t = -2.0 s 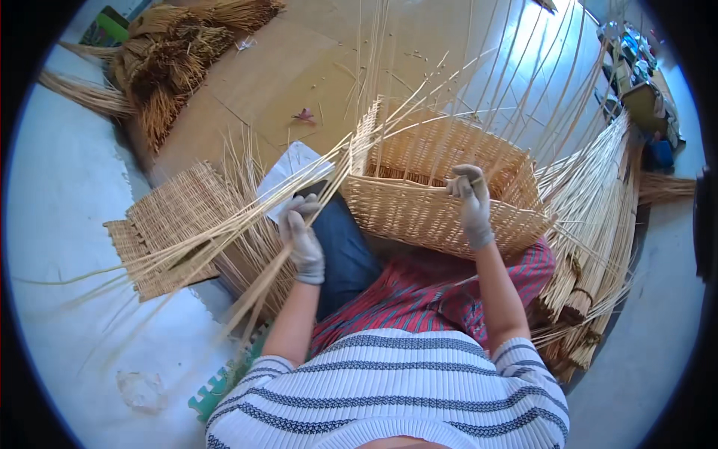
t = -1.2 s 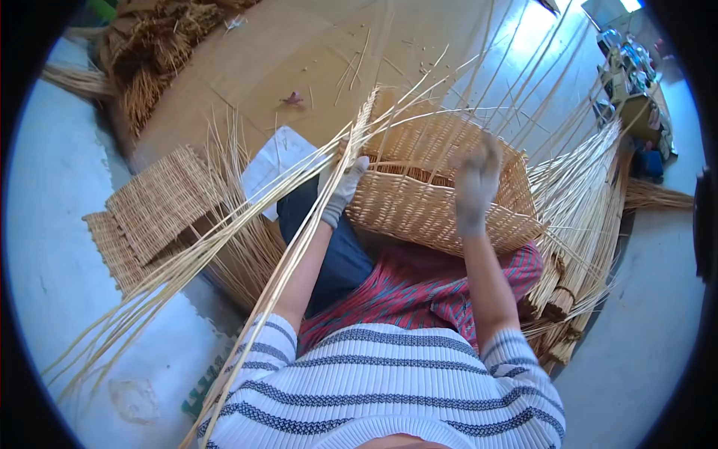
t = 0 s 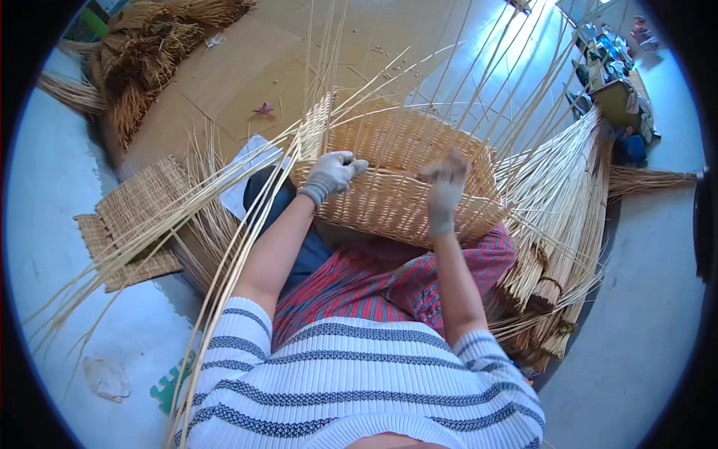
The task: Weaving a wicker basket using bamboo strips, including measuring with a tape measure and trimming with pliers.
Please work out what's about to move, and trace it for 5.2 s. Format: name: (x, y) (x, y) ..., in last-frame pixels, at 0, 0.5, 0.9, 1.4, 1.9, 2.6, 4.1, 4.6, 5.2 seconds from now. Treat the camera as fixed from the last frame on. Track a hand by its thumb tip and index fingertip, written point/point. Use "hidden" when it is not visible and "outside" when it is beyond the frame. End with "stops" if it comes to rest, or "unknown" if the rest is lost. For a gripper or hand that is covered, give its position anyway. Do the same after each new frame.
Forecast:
rectangular wicker basket in progress: (398, 174) (404, 178) (400, 174) (402, 176) (410, 180) (425, 180) (427, 177) (411, 175) (398, 175)
left hand: (365, 163)/(353, 172) (390, 147)/(382, 141) (410, 174)/(398, 172) (450, 182)/(443, 178) (471, 216)/(492, 195) (494, 215)/(493, 190) (463, 175)/(464, 169) (506, 203)/(518, 184) (292, 168)/(287, 165)
right hand: (438, 151)/(448, 137) (463, 197)/(467, 194) (480, 169)/(493, 153) (492, 164)/(505, 146) (516, 179)/(527, 169) (489, 220)/(502, 192) (488, 201)/(501, 198) (498, 196)/(501, 192) (334, 161)/(343, 134)

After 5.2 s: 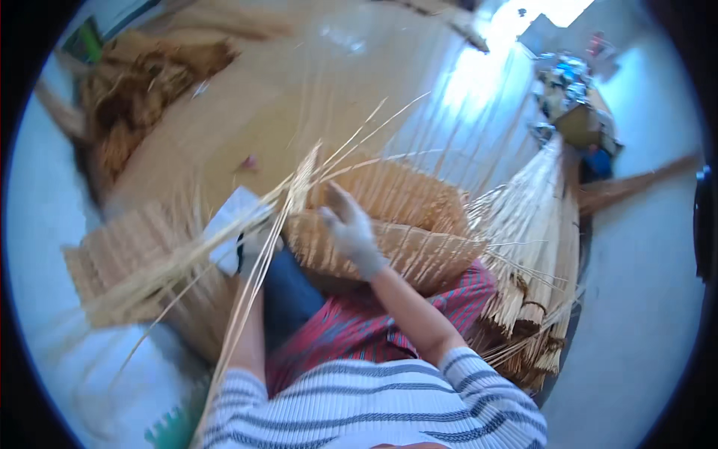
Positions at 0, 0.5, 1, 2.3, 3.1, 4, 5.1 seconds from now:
left hand: (281, 219)/(276, 217) (285, 212)/(285, 215) (291, 231)/(283, 209) (335, 204)/(330, 205) (370, 214)/(364, 223) (366, 219)/(369, 203) (439, 248)/(456, 235)
right hand: (323, 212)/(330, 186) (331, 158)/(349, 160) (313, 116)/(331, 102) (412, 225)/(407, 218) (414, 177)/(428, 153) (404, 247)/(403, 237) (514, 258)/(515, 250)

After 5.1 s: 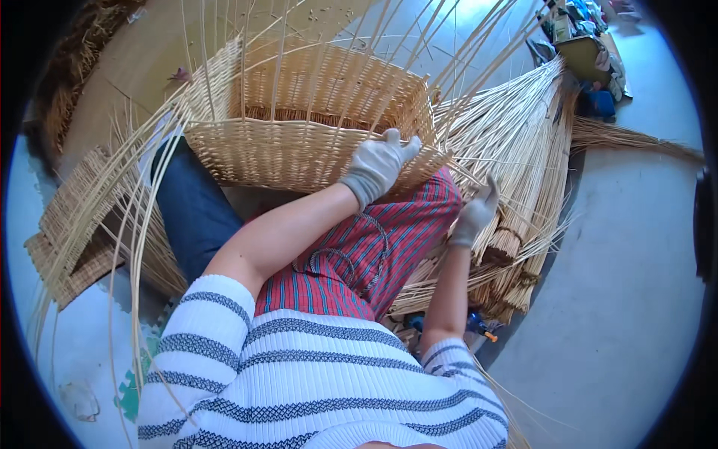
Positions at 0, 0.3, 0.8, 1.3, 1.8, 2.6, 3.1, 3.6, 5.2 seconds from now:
rectangular wicker basket in progress: (314, 121) (307, 119) (230, 145) (229, 141) (243, 119) (282, 113) (273, 124) (296, 115) (310, 118)
left hand: (390, 154)/(414, 139) (289, 165)/(290, 144) (160, 153)/(157, 148) (174, 155)/(172, 146) (188, 174)/(185, 159) (207, 131)/(212, 125) (141, 137)/(145, 112) (205, 135)/(186, 122) (268, 112)/(265, 120)
right hand: (489, 179)/(492, 169) (342, 180)/(336, 168) (180, 243)/(164, 234) (161, 239)/(132, 224) (139, 219)/(120, 210) (157, 192)/(174, 187) (199, 257)/(210, 254) (324, 120)/(323, 114) (326, 65)/(333, 42)

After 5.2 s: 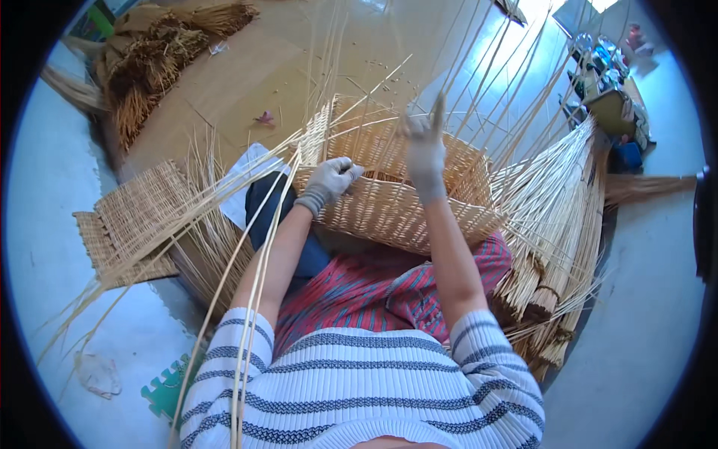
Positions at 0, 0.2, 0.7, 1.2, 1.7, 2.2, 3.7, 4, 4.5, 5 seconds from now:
left hand: (360, 169)/(355, 176) (378, 159)/(358, 152) (410, 177)/(401, 171) (430, 215)/(452, 189) (472, 222)/(492, 210) (306, 184)/(301, 179) (327, 187)/(342, 166) (330, 180)/(338, 165) (392, 172)/(377, 183) (407, 205)/(427, 178)
right hand: (417, 138)/(423, 120) (436, 200)/(429, 196) (460, 168)/(475, 156) (486, 181)/(502, 167) (529, 204)/(541, 200) (476, 212)/(478, 194) (399, 208)/(399, 201) (356, 155)/(362, 154) (435, 150)/(454, 133) (482, 198)/(488, 188)

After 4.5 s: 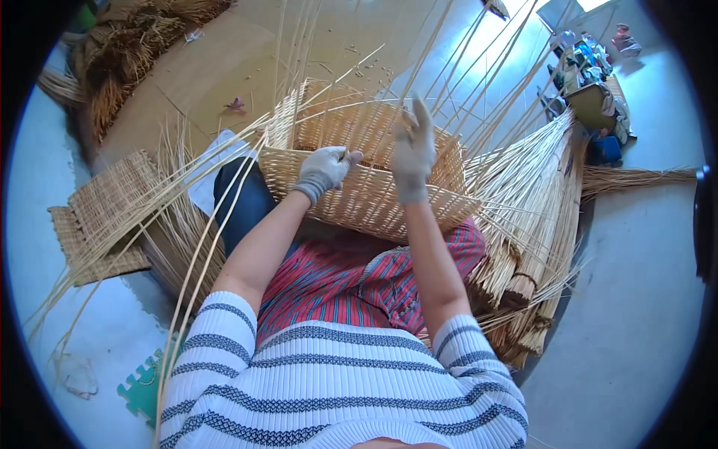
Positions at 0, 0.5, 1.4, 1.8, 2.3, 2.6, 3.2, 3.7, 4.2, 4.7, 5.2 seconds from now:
rectangular wicker basket in progress: (368, 166) (365, 164) (376, 169) (379, 144) (377, 142) (376, 140) (363, 157) (365, 152) (365, 152) (364, 152) (368, 156)
left hand: (362, 156)/(347, 167) (377, 189)/(398, 161) (419, 193)/(447, 176) (429, 144)/(445, 125) (439, 150)/(451, 128) (287, 103)/(271, 87) (260, 165)/(252, 141) (220, 156)/(218, 151) (223, 162)/(221, 151) (222, 138)/(231, 130) (285, 148)/(278, 134)
right hand: (405, 132)/(426, 114) (455, 182)/(461, 172) (497, 173)/(516, 156) (460, 150)/(482, 133) (457, 138)/(468, 135) (462, 141)/(471, 134) (454, 162)/(468, 146) (193, 236)/(164, 204) (195, 234)/(179, 206) (369, 117)/(353, 135) (374, 136)/(375, 133)

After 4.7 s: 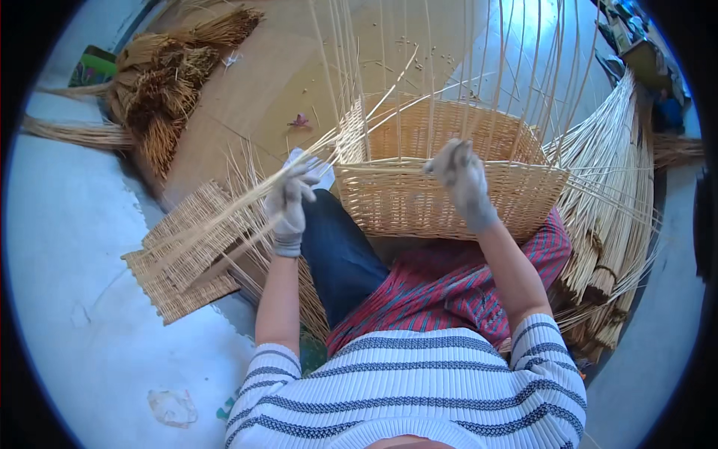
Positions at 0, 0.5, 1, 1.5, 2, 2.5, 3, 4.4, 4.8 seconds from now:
left hand: (297, 180)/(304, 167) (363, 166)/(352, 150) (340, 149)/(348, 144) (384, 188)/(385, 177) (408, 156)/(396, 161) (445, 182)/(465, 154) (483, 183)/(506, 158) (381, 199)/(380, 188) (334, 178)/(329, 162)
right hand: (451, 138)/(437, 160) (455, 149)/(456, 144) (476, 130)/(486, 112) (489, 175)/(494, 170) (489, 126)/(501, 109) (539, 150)/(552, 137) (582, 165)/(588, 152) (466, 198)/(460, 183) (360, 99)/(389, 117)

